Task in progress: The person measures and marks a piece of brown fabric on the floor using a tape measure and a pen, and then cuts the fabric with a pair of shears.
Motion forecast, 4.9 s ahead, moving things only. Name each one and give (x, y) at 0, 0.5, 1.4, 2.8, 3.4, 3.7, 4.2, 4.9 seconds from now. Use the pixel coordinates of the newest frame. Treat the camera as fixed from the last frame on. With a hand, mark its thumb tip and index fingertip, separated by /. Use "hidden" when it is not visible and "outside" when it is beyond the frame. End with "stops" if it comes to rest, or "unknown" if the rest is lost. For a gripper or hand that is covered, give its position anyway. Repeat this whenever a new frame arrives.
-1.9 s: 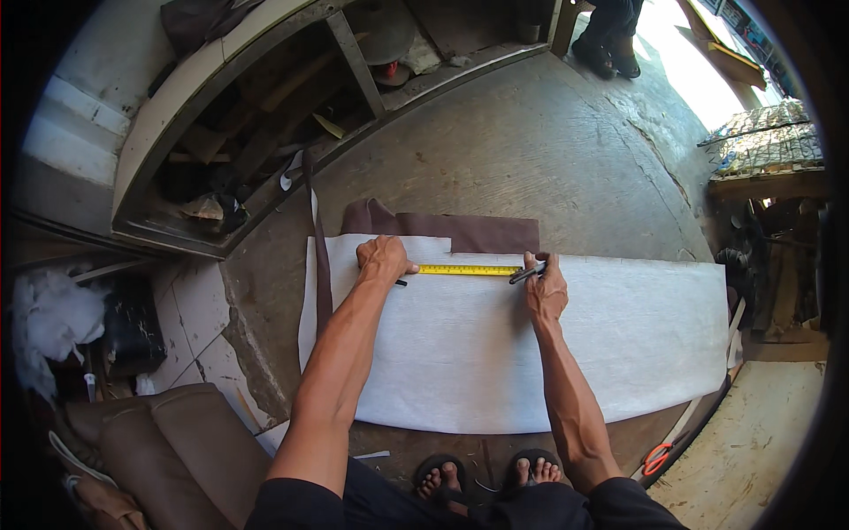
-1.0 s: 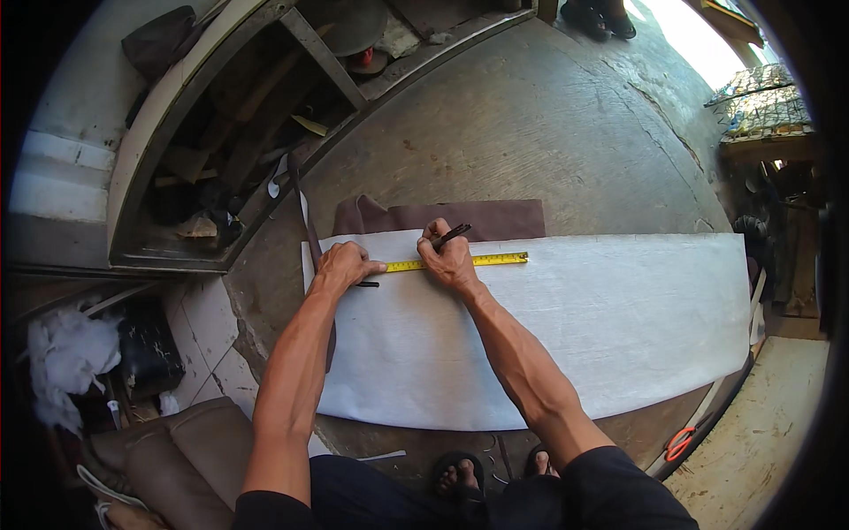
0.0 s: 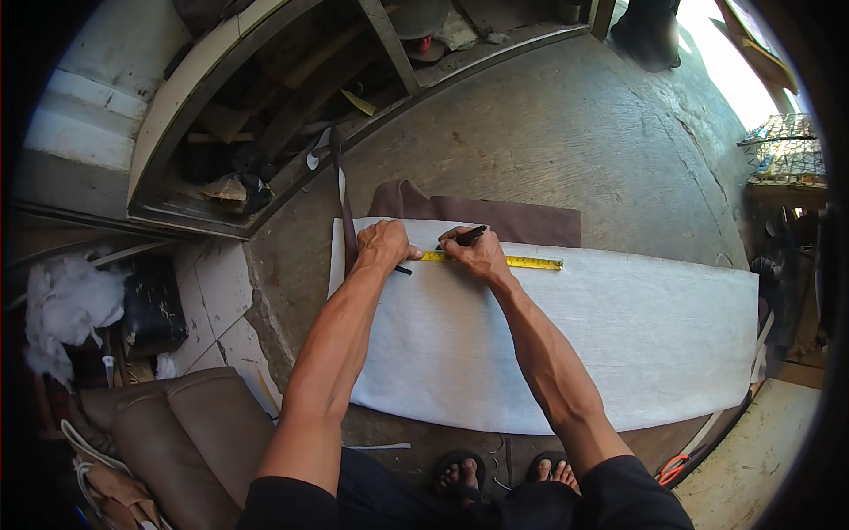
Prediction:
tape measure with yellow blade: (438, 256) (436, 257) (534, 341) (510, 320) (509, 323) stops
black marker pen: (466, 236) (466, 236) (548, 349) (507, 324) stops
brown fabric with white backing: (548, 325) (548, 325) (548, 325) (577, 336) (577, 340) (578, 336) (561, 326) (569, 331)
left hand: (420, 257)/(395, 241) (420, 257)/(394, 241) (516, 309)/(509, 308) (393, 295)/(391, 276) (383, 328)/(377, 316) (325, 219)/(321, 213) (342, 267)/(319, 262) (319, 285)/(306, 283)
right hand: (445, 243)/(444, 240) (445, 241)/(444, 236) (530, 332)/(542, 322) (505, 315)/(515, 291) stops

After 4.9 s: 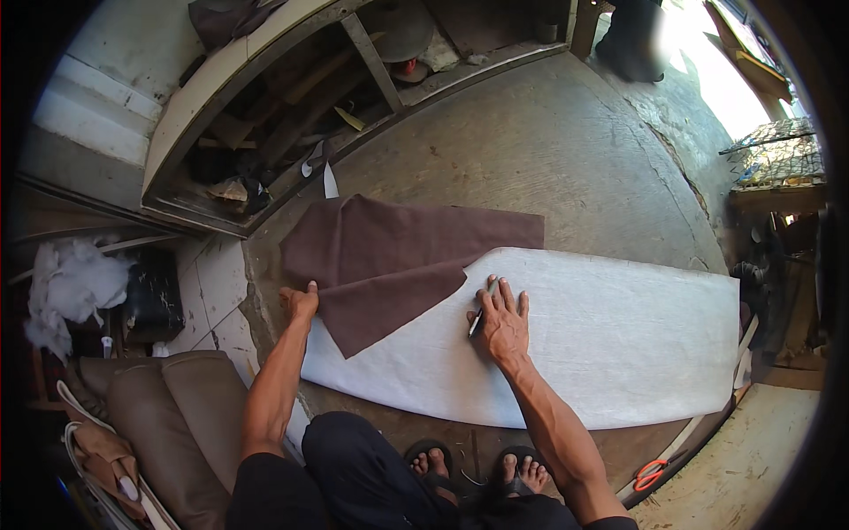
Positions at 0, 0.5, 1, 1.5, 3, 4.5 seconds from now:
tape measure with yellow blade: (476, 323) (485, 324) (475, 323) (475, 322) (578, 473) (581, 381)
black marker pen: (474, 323) (484, 322) (474, 324) (472, 323) (587, 470) (666, 426)
brown fabric with white backing: (535, 329) (541, 331) (534, 327) (537, 326) (599, 349) (599, 349)
left hand: (310, 282)/(299, 279) (291, 267)/(280, 253) (333, 268)/(332, 252) (415, 268)/(416, 240) (505, 399)/(512, 381) (459, 366)/(445, 362)
right hand: (473, 313)/(483, 292) (478, 314)/(488, 293) (474, 312)/(484, 292) (474, 312)/(481, 291) (573, 470)/(597, 462) (676, 414)/(680, 416)

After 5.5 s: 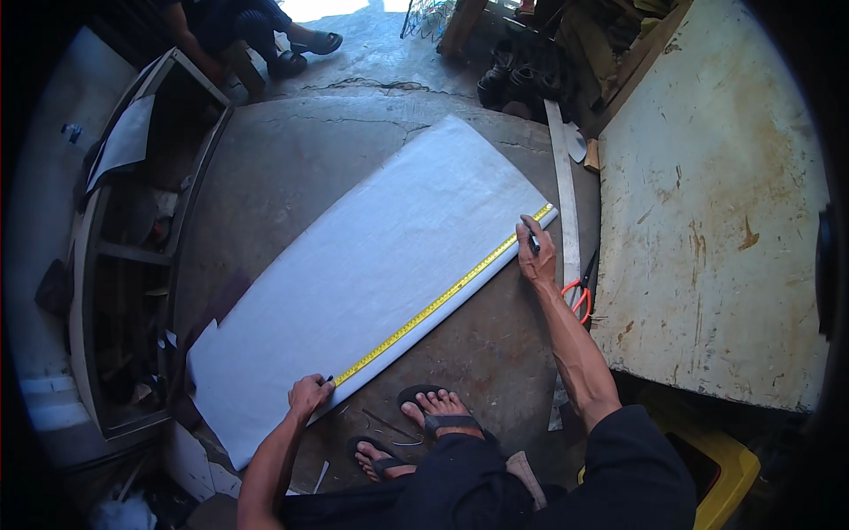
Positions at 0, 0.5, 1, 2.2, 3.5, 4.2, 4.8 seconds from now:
tape measure with yellow blade: (435, 305) (435, 306) (433, 308) (431, 310) (397, 339) stops
black marker pen: (531, 241) (518, 255) (510, 262) (501, 262) (412, 329) (412, 330) (420, 337)
right hand: (515, 229)/(522, 220) (498, 259)/(496, 253) (492, 270)/(491, 265) (484, 266)/(482, 261) (399, 335)/(396, 329) (401, 338)/(395, 332) (409, 338)/(398, 327)

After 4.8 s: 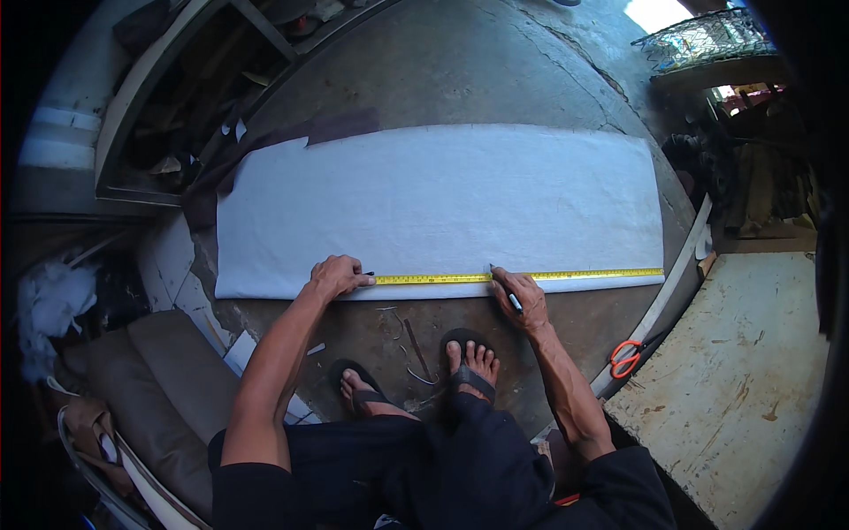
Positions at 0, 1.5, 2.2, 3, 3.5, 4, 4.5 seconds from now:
tape measure with yellow blade: (471, 278) (380, 284) (382, 282) (369, 283) (368, 285) (366, 282) (379, 284)
black marker pen: (508, 293) (394, 292) (390, 300) (377, 298) (300, 287) stops
left hand: (371, 282)/(355, 281) (307, 290)/(294, 278) (308, 289)/(293, 278) (273, 286)/(262, 282) stops
right hand: (497, 287)/(496, 270) (385, 293)/(383, 279) (382, 299)/(378, 284) (365, 299)/(363, 284) (294, 291)/(291, 281) (297, 293)/(291, 280) (300, 295)/(293, 281)

